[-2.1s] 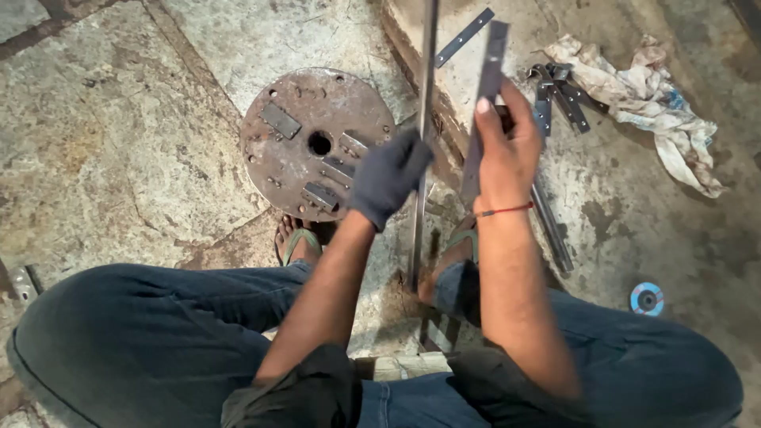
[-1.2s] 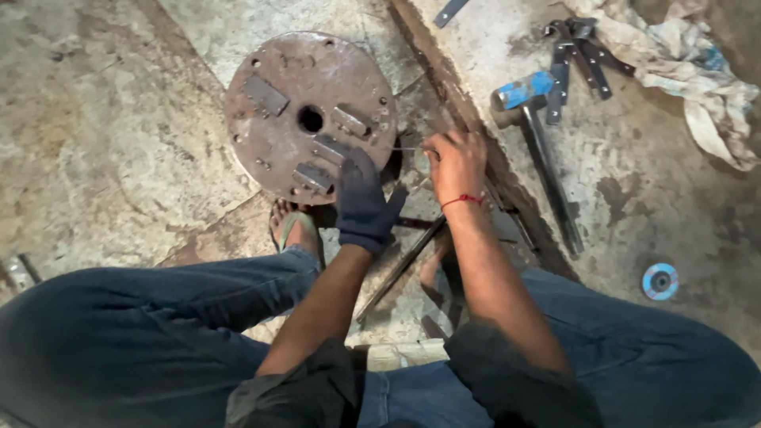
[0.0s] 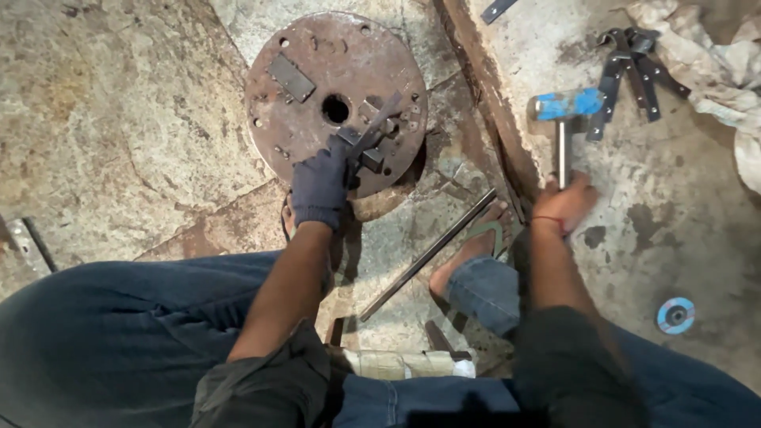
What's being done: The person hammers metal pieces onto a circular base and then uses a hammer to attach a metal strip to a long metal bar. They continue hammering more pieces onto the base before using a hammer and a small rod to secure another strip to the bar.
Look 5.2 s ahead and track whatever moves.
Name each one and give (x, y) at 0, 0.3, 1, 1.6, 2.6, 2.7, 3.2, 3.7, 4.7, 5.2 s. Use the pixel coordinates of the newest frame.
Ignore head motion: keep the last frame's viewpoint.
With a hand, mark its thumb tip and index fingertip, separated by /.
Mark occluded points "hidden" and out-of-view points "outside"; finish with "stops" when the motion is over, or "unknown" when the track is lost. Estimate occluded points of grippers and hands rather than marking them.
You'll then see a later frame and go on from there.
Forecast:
flat dark metal strip with holes: (372, 130) (385, 128) (374, 130) (371, 147) (386, 144) (384, 140) (377, 131) (377, 126) (372, 133) (368, 152)
blue-headed hammer: (562, 160) (545, 165) (389, 216) (348, 199) (382, 185) (388, 182) (381, 181) (378, 183) (369, 180) (377, 183)
left hand: (355, 176)/(334, 143) (360, 165)/(352, 138) (357, 173)/(349, 151) (356, 162)/(352, 146) (360, 175)/(355, 166) (361, 177)/(355, 167) (360, 157)/(359, 143) (364, 150)/(357, 134) (359, 144)/(357, 134) (349, 172)/(346, 161)
right hand: (551, 182)/(576, 175) (535, 173)/(548, 181) (410, 207)/(427, 215) (395, 199)/(414, 209) (413, 176)/(430, 184) (417, 173)/(435, 184) (413, 180)/(427, 186) (408, 191)/(428, 200) (403, 185)/(421, 190) (398, 189)/(420, 195)

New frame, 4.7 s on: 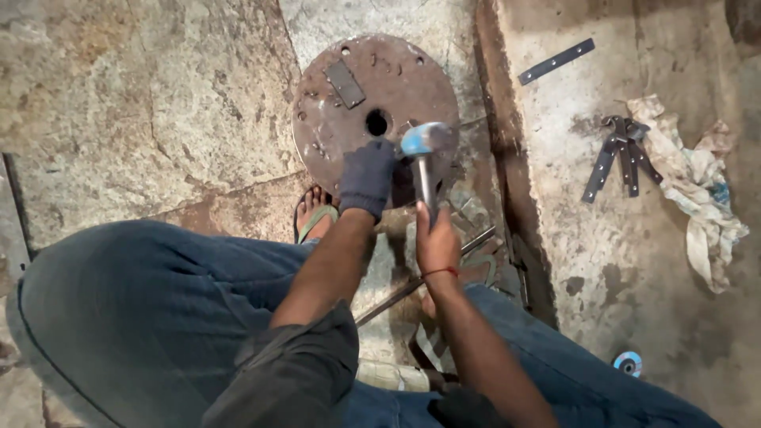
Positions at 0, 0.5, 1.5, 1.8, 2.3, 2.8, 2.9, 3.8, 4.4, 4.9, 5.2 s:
flat dark metal strip with holes: (400, 151) (391, 167) (405, 159) (403, 150) (405, 153) (402, 164) (403, 157) (414, 141) (487, 201) (547, 221) (559, 203)
long metal bar: (419, 281) (419, 281) (419, 281) (419, 281) (419, 281) (419, 281) (419, 281) (419, 281) (419, 281) (450, 274) (458, 269)
blue-headed hammer: (427, 193) (426, 200) (446, 202) (432, 202) (434, 195) (442, 191) (450, 179) (476, 211) (474, 269) stops
left hand: (385, 157)/(385, 148) (368, 181)/(368, 170) (386, 165)/(385, 157) (389, 162)/(387, 154) (388, 165)/(388, 157) (382, 174)/(381, 163) (382, 175)/(378, 166) (386, 157)/(381, 157) (449, 202)/(442, 192) (418, 279)/(419, 255) (451, 273)/(443, 260)
right hand: (425, 205)/(435, 214) (415, 208)/(431, 219) (432, 213)/(437, 219) (426, 217)/(436, 224) (426, 212)/(438, 220) (427, 205)/(441, 209) (432, 201)/(444, 209) (451, 217)/(460, 226) (478, 195)/(468, 189) (558, 223)/(539, 211) (561, 204)/(549, 203)

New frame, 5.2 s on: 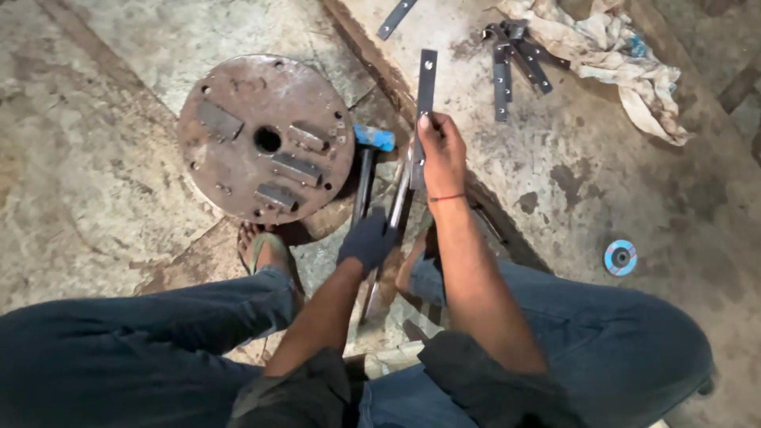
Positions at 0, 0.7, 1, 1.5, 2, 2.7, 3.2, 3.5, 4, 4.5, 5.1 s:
flat dark metal strip with holes: (423, 119) (382, 110) (377, 111) (377, 112) (379, 112) (380, 112) (379, 113) (392, 113) (376, 120) stops
long metal bar: (392, 224) (363, 120) (359, 123) (359, 126) (360, 124) (364, 120) (362, 123) (360, 123) stops
left hand: (394, 230)/(384, 222) (359, 96)/(364, 83) (351, 93)/(360, 80) (353, 93)/(357, 78) (356, 93)/(359, 79) (358, 94)/(362, 81) (356, 96)/(357, 81) (356, 93)/(360, 77) (349, 94)/(354, 78) stops
right hand: (423, 120)/(419, 124) (384, 102)/(386, 115) (378, 102)/(383, 119) (378, 102)/(381, 116) (379, 102)/(382, 118) (380, 104)/(383, 119) (378, 104)/(378, 117) (392, 102)/(390, 83) (376, 102)/(381, 74) (375, 103)/(382, 72) (381, 105)/(388, 80)

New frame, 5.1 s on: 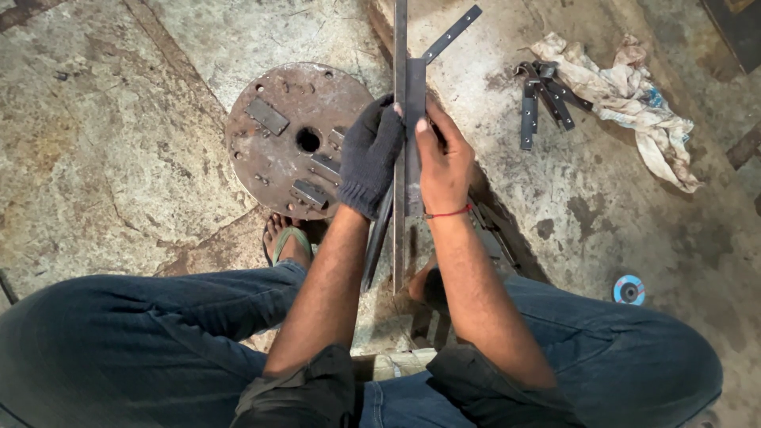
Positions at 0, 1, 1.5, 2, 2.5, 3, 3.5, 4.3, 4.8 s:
flat dark metal strip with holes: (414, 137) (412, 137) (413, 139) (412, 141) (411, 142) (426, 131) (402, 161) (318, 186) (317, 175)
long metal bar: (400, 139) (398, 143) (401, 143) (399, 144) (401, 146) (403, 235) (336, 237) stops
blue-headed hammer: (379, 233) (379, 233) (379, 233) (379, 233) (379, 233) (379, 233) (379, 233) (379, 233) (374, 199)
left hand: (397, 109)/(399, 97) (394, 111)/(396, 102) (395, 112)/(395, 103) (392, 114)/(395, 104) (392, 117)/(395, 108) (410, 231)/(401, 233) (392, 232)/(386, 229) (294, 209)/(290, 199) (300, 203)/(287, 186)
right hand: (421, 123)/(430, 102) (420, 132)/(422, 102) (421, 134)/(424, 106) (419, 135)/(421, 104) (417, 138)/(422, 110) (422, 148)/(432, 124) (400, 168)/(399, 158) (383, 200)/(406, 192) (375, 218)/(389, 217)

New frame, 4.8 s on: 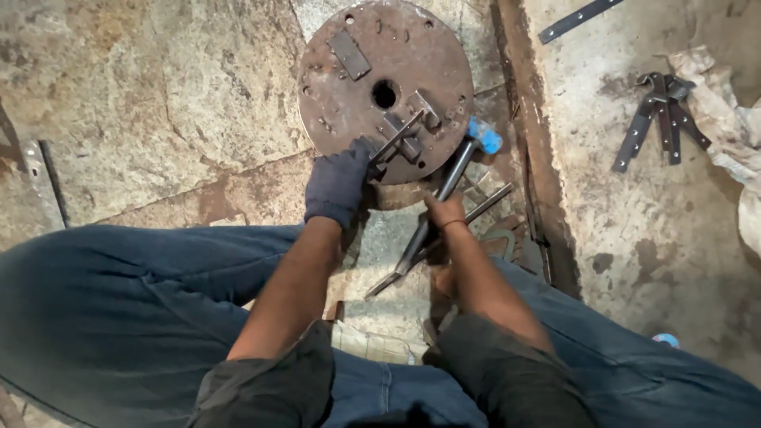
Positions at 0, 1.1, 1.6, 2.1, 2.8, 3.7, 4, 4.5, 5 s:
blue-headed hammer: (447, 190) (391, 208) (380, 199) (400, 186) (403, 205) (396, 201) (402, 212) (392, 216) (387, 218)
left hand: (364, 166)/(355, 142) (365, 158)/(368, 151) (354, 161)/(354, 150) (357, 157)/(360, 146) (381, 148)/(382, 141) (354, 176)/(356, 173) (357, 172)/(358, 169) (373, 159)/(374, 151) (374, 158)/(375, 153)
right hand: (426, 196)/(440, 199) (413, 220)/(428, 219) (401, 213)/(419, 210) (417, 202)/(434, 205) (420, 212)/(436, 214) (417, 196)/(437, 197) (419, 209)/(436, 216) (421, 209)/(438, 214) (412, 209)/(430, 207)

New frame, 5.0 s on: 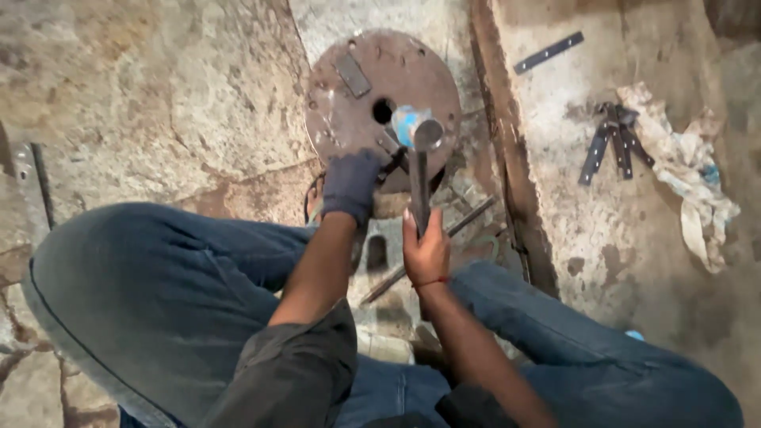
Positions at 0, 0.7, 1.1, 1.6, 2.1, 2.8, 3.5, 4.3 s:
flat dark metal strip with holes: (390, 162) (374, 168) (380, 163) (386, 168) (384, 160) (386, 158) (388, 158) (451, 151)
blue-headed hammer: (420, 195) (413, 196) (413, 202) (411, 211) (410, 208) (423, 193) (424, 195) (433, 214)
left hand: (369, 168)/(370, 163) (346, 181)/(348, 178) (364, 180)/(366, 170) (369, 175)/(367, 168) (366, 168)/(363, 162) (361, 184)/(362, 183) (366, 187)/(364, 184) (429, 178)/(421, 170)
right hand: (407, 213)/(421, 213) (404, 213)/(417, 215) (405, 220)/(423, 214) (403, 232)/(420, 232) (401, 227)/(414, 229) (411, 209)/(426, 216) (412, 210)/(424, 217) (412, 225)/(417, 233)

